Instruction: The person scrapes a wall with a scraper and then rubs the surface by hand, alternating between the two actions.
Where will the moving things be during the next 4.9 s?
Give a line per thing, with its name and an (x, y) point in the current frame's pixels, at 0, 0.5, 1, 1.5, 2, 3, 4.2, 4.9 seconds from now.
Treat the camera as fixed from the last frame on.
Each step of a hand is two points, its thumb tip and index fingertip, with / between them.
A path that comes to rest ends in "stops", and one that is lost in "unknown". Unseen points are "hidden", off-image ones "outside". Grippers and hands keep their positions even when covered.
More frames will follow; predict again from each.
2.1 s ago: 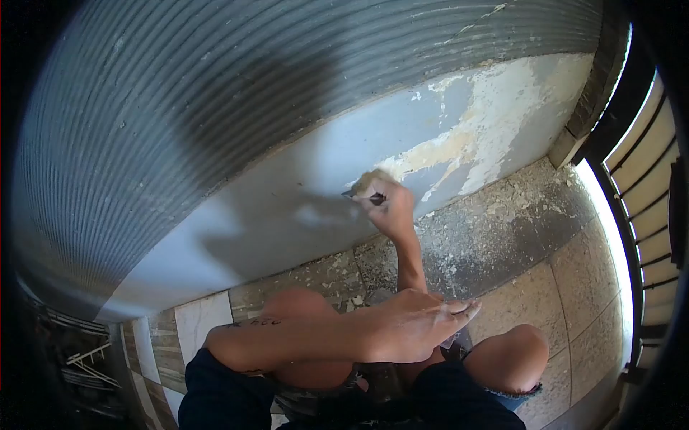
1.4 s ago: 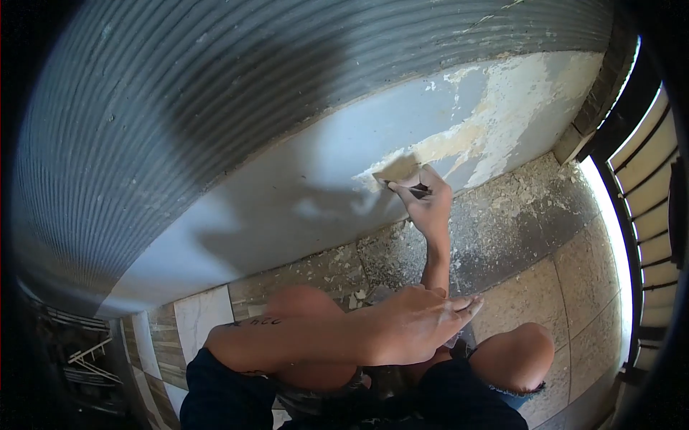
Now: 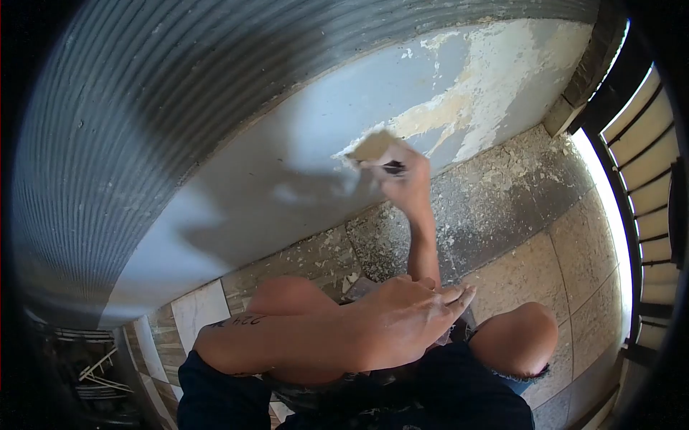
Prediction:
flat metal scraper blade: (379, 166) (411, 166) (378, 173) (413, 171) (376, 173) (377, 173) (405, 171) (401, 172)
folded brown sandpaper: (364, 290) (358, 297) (362, 300) (347, 301) (347, 302) (349, 302) (342, 303) (340, 303)
left hand: (405, 344)/(461, 285) (412, 338)/(463, 291) (433, 344)/(471, 299) (410, 341)/(451, 300) (411, 350)/(453, 303) (412, 350)/(459, 301) (406, 346)/(454, 299) (409, 345)/(455, 298)
right hand: (368, 161)/(374, 157) (390, 164)/(399, 166) (370, 172)/(378, 171) (400, 170)/(410, 171) (373, 169)/(379, 169) (372, 171)/(380, 169) (387, 171)/(397, 170) (391, 173)/(399, 169)

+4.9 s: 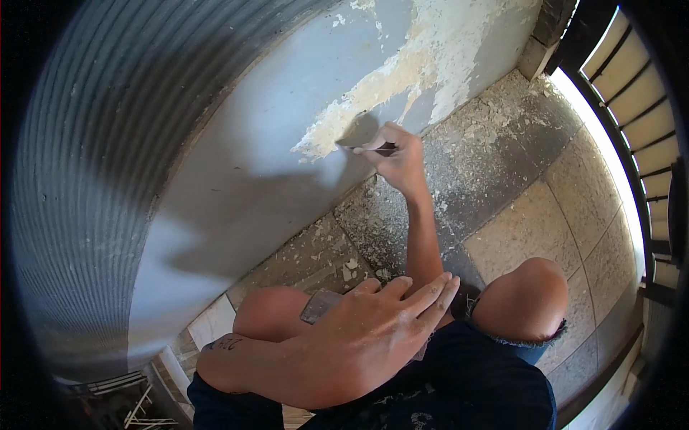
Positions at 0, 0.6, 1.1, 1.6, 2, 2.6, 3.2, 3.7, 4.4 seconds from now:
flat metal scraper blade: (369, 148) (365, 151) (346, 157) (359, 152) (364, 149) (353, 159) (334, 162) (321, 184) (374, 153)
folded brown sandpaper: (323, 307) (331, 305) (333, 309) (330, 307) (330, 312) (324, 310) (324, 307) (319, 309) (273, 308)
left hand: (406, 339)/(449, 280) (416, 340)/(456, 280) (415, 344)/(460, 289) (409, 339)/(454, 281) (415, 346)/(458, 287) (401, 343)/(446, 283) (407, 343)/(448, 285) (399, 343)/(438, 282) (350, 346)/(381, 291)
right hand: (358, 152)/(366, 146) (352, 153)/(361, 147) (333, 155)/(347, 151) (345, 157)/(356, 150) (350, 152)/(360, 148) (339, 162)/(348, 156) (328, 162)/(335, 157) (317, 184)/(317, 176) (367, 153)/(368, 139)

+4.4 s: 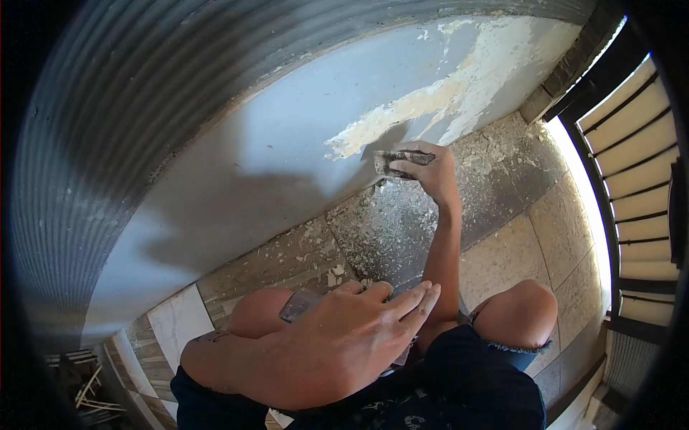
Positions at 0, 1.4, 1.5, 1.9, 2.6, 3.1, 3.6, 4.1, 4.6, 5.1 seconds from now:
flat metal scraper blade: (401, 163) (388, 146) (399, 149) (391, 148) (386, 154) (373, 158) (368, 159) (393, 156) (376, 160) (376, 162)
folded brown sandpaper: (303, 306) (305, 307) (302, 306) (303, 306) (300, 304) (312, 300) (315, 308) (309, 309) (320, 296) (329, 297)
left hand: (387, 346)/(425, 291) (397, 348)/(430, 286) (397, 344)/(425, 283) (405, 346)/(431, 286) (385, 338)/(428, 282) (401, 333)/(434, 275) (406, 341)/(437, 286) (397, 342)/(437, 287) (391, 329)/(438, 276) (397, 330)/(444, 278)
right hand: (395, 162)/(396, 149) (394, 150)/(392, 145) (397, 153)/(392, 146) (398, 149)/(393, 148) (386, 157)/(382, 156) (381, 158)/(375, 155) (375, 161)/(372, 158) (390, 160)/(389, 156) (378, 162)/(378, 154) (374, 165)/(378, 160)

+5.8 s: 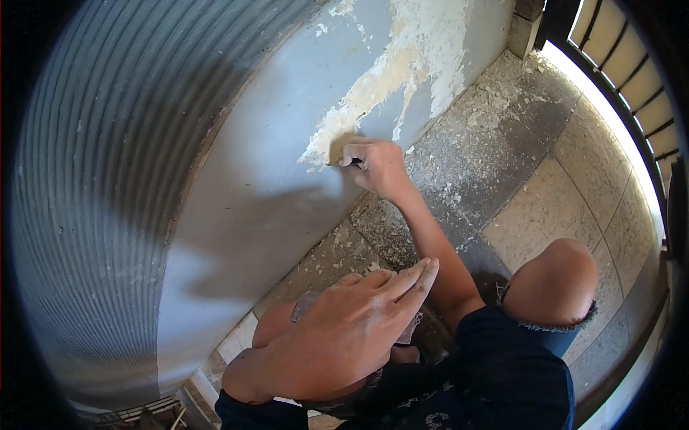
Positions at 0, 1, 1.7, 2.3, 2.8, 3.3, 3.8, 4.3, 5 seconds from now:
flat metal scraper blade: (348, 161) (346, 161) (360, 153) (369, 147) (324, 201) (319, 199) (318, 184) (332, 190) (344, 160)
folded brown sandpaper: (306, 305) (308, 309) (303, 310) (229, 261) (290, 285) (295, 290) (313, 279) (315, 303) (316, 304)
left hand: (387, 328)/(429, 265) (390, 330)/(431, 270) (387, 330)/(431, 269) (260, 253)/(259, 216) (309, 284)/(314, 252) (316, 293)/(320, 261) (327, 282)/(338, 245) (328, 304)/(339, 265) (323, 307)/(333, 270)
right hand: (354, 164)/(353, 160) (352, 160)/(350, 154) (362, 159)/(357, 152) (367, 146)/(366, 132) (322, 211)/(329, 184) (312, 206)/(326, 178) (315, 203)/(323, 173) (333, 193)/(339, 167) (346, 160)/(336, 159)

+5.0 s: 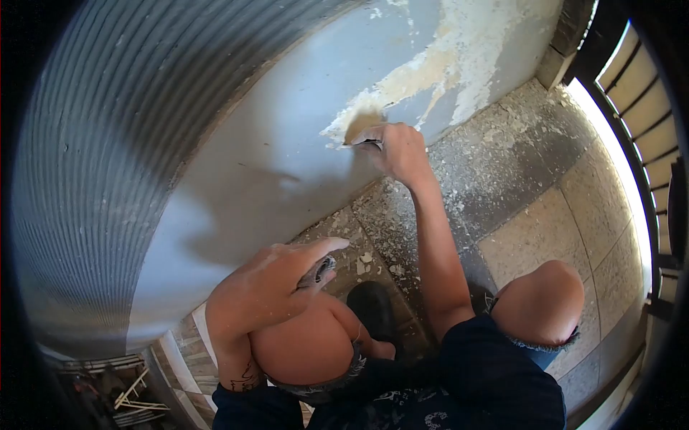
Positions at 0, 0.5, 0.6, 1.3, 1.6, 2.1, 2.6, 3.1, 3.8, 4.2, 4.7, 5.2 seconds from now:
flat metal scraper blade: (365, 142) (362, 146) (360, 146) (372, 146) (343, 145) (345, 148) (336, 149) (343, 154) (335, 149) (335, 149) (328, 151) (342, 152)
folded brown sandpaper: (317, 273) (306, 274) (303, 273) (307, 260) (294, 259) (356, 207) (356, 198) (363, 197) (357, 197) (359, 200) (357, 200) (373, 215)
left hand: (323, 277)/(339, 242) (310, 279)/(332, 238) (309, 277)/(331, 237) (310, 267)/(336, 232) (302, 261)/(325, 226) (357, 168)/(366, 165) (334, 156)/(352, 154) (342, 160)/(356, 162) (337, 156)/(352, 157) (335, 154)/(347, 157) (334, 154)/(348, 156) (358, 173)/(373, 174)
right hand: (367, 143)/(358, 139) (366, 149)/(358, 141) (367, 148)/(359, 141) (371, 150)/(366, 137) (354, 138)/(352, 135) (366, 159)/(346, 151) (357, 175)/(340, 150) (358, 175)/(348, 160) (352, 168)/(343, 155) (352, 183)/(341, 155) (346, 173)/(337, 157) (354, 166)/(349, 160)

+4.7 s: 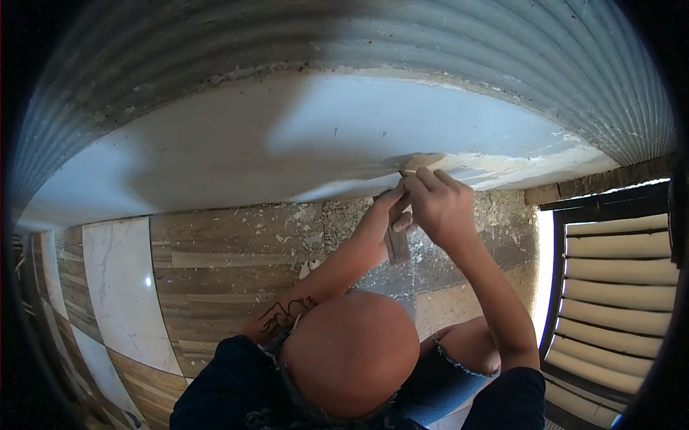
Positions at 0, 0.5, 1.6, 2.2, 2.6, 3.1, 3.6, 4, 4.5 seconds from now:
flat metal scraper blade: (407, 174) (407, 179) (407, 180) (404, 189) (408, 196) (407, 145) outside (671, 185) (553, 270)
folded brown sandpaper: (395, 234) (390, 251) (382, 254) (376, 252) (369, 240) (357, 238) hidden hidden hidden
left hand: (400, 176)/(409, 187) (401, 205)/(409, 211) (387, 211)/(396, 215) (381, 209)/(384, 216) (364, 200)/(388, 204) (334, 198)/(365, 195) (296, 150)/(394, 157) unknown
right hand: (408, 207)/(416, 189) (409, 200)/(411, 192) (413, 194)/(412, 189) (412, 198)/(408, 194) (406, 199)/(413, 198) (355, 258)/(370, 202) unknown

